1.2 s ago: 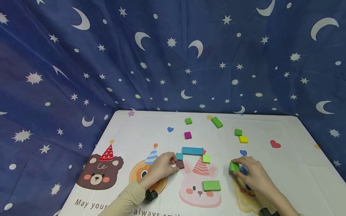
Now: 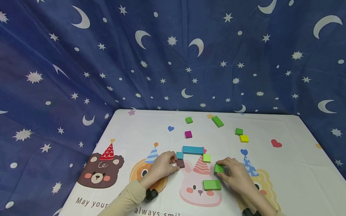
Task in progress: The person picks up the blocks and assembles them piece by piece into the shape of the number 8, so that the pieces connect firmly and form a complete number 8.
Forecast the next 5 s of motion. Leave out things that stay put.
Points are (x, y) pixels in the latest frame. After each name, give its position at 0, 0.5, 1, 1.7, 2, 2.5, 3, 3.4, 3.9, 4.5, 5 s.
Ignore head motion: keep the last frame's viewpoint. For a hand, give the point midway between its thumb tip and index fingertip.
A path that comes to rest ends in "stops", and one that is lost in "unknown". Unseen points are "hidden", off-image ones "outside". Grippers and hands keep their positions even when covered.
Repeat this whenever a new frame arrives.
small green square block: (219, 169) (211, 167) (207, 167) stops
right hand: (216, 169) (207, 167) (204, 168) (203, 169) (205, 170) (206, 170) (205, 169) (206, 169) (205, 169) (208, 169) (212, 175)

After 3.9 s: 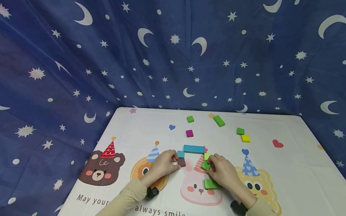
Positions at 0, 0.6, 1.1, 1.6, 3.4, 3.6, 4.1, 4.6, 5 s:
green rectangular block: (212, 184) (212, 184) (212, 184) (212, 184) (212, 184) (213, 184) (211, 183) (209, 180) (204, 177)
right hand: (206, 168) (208, 169) (213, 175) (211, 181) (212, 185) (212, 186) (210, 185) (208, 181) (203, 178)

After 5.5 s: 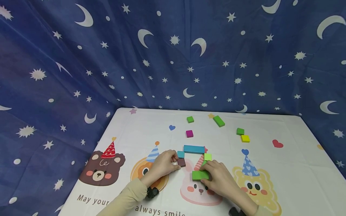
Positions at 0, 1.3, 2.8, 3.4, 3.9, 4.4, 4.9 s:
green rectangular block: (201, 176) (194, 170) stops
left hand: (178, 164) (178, 164) (178, 164) (179, 164) (178, 163) (177, 158) (177, 150)
right hand: (199, 176) (193, 170) (193, 170) (193, 170) (193, 170) (198, 167) (210, 161)

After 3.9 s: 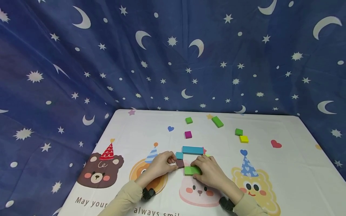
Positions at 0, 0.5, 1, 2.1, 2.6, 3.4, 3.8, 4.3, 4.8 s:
left hand: (176, 164) (175, 159) (176, 152) (184, 148) stops
right hand: (191, 171) (197, 168) (209, 162) (233, 157) (239, 152) (247, 140) (246, 137) stops

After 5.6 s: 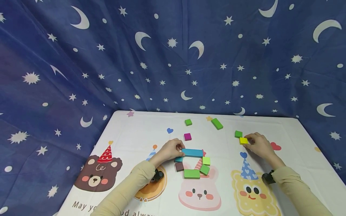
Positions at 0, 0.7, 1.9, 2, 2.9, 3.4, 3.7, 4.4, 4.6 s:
small yellow square block: (244, 141) (243, 141) (238, 141) (237, 142) (231, 144) (226, 145) (223, 145) (217, 147) (215, 146)
right hand: (244, 141) (244, 142) (239, 142) (238, 142) (232, 144) (227, 145) (224, 146) (218, 148) (216, 148)

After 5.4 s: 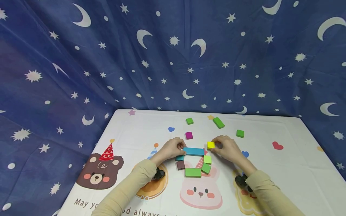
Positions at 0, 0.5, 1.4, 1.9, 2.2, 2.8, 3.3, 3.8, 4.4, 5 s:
left hand: (185, 151) (185, 151) (185, 151) (185, 151) (185, 151) (185, 151) (185, 151) (186, 150) (186, 146) (184, 137)

